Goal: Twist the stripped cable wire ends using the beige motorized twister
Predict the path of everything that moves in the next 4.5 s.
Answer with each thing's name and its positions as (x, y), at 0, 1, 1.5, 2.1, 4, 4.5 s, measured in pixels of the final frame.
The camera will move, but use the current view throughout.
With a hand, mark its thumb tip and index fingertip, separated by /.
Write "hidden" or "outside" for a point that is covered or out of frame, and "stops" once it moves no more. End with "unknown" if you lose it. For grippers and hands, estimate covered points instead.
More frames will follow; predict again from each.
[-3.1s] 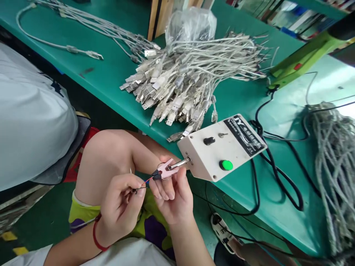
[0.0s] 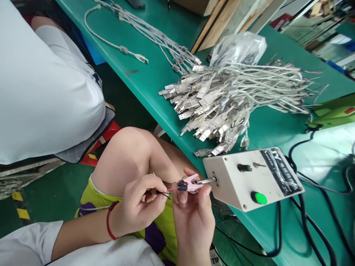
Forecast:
grey USB cable with stripped wires: (155, 192) (161, 192) (160, 210) (171, 218) (163, 203) (160, 193)
left hand: (164, 192)/(164, 192) (167, 191)/(169, 193) (167, 210)/(169, 213) (174, 220)/(178, 223) (169, 209)/(166, 203) (166, 189)/(166, 193)
right hand: (207, 180)/(186, 171) (294, 235)/(255, 191) (181, 210)/(176, 203) (178, 205)/(174, 211) (173, 207)/(170, 205) (203, 182)/(185, 171)

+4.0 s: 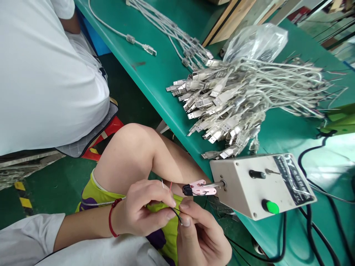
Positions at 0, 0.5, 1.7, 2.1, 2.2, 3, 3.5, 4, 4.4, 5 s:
grey USB cable with stripped wires: (169, 207) (166, 195) hidden (183, 199) (157, 196) (168, 217) (164, 207) (162, 193) (166, 188) (167, 187)
left hand: (176, 214)/(173, 208) (172, 192)/(172, 196) unknown
right hand: (179, 211)/(176, 208) (212, 187)/(191, 173) (241, 215)/(244, 185) (259, 239)/(269, 213) (230, 238)/(233, 219) (176, 206)/(169, 206) (176, 206)/(178, 205) (221, 185)/(195, 166) (213, 183)/(198, 174) (219, 186)/(196, 169)

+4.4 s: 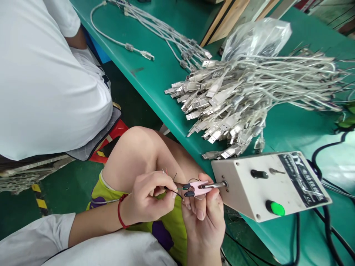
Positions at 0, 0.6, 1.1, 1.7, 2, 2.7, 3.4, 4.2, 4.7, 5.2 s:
grey USB cable with stripped wires: (166, 188) (167, 188) (168, 188) (169, 189) (169, 190) (160, 229) hidden hidden hidden outside
left hand: (171, 188)/(174, 193) (175, 188)/(175, 192) (173, 186)/(174, 192) (175, 187)/(176, 192) (176, 189)/(177, 194) (172, 235)/(175, 235) unknown
right hand: (213, 183)/(199, 175) (218, 186)/(197, 169) (215, 184)/(195, 167) (212, 183)/(195, 170) (215, 223)/(195, 202) (187, 242)/(181, 218) unknown

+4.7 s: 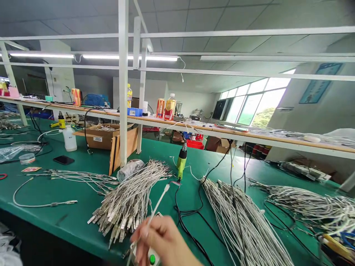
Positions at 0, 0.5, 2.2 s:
grey USB cable with stripped wires: (151, 219) (133, 167) hidden
right hand: (138, 227)/(131, 245) (145, 143)/(145, 148) (262, 237)/(270, 239)

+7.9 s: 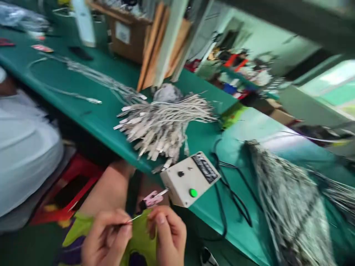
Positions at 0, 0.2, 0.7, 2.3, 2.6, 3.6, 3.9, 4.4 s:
grey USB cable with stripped wires: hidden (123, 221) (119, 219) (122, 221) (110, 240) (122, 234) (117, 224) (120, 220)
right hand: (156, 212)/(143, 220) (157, 202)/(143, 212) (155, 197)/(148, 191) unknown

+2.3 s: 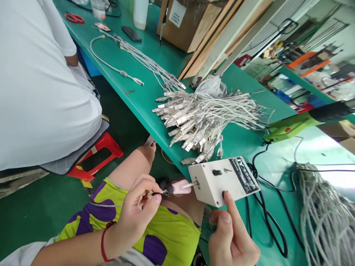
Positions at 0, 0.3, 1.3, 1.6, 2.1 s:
grey USB cable with stripped wires: (153, 194) (145, 206) (151, 205) (148, 195) (154, 193)
left hand: (157, 192)/(160, 197) (153, 203)/(155, 209) (157, 208)/(159, 211) (154, 197)/(157, 197) (156, 192)/(161, 193)

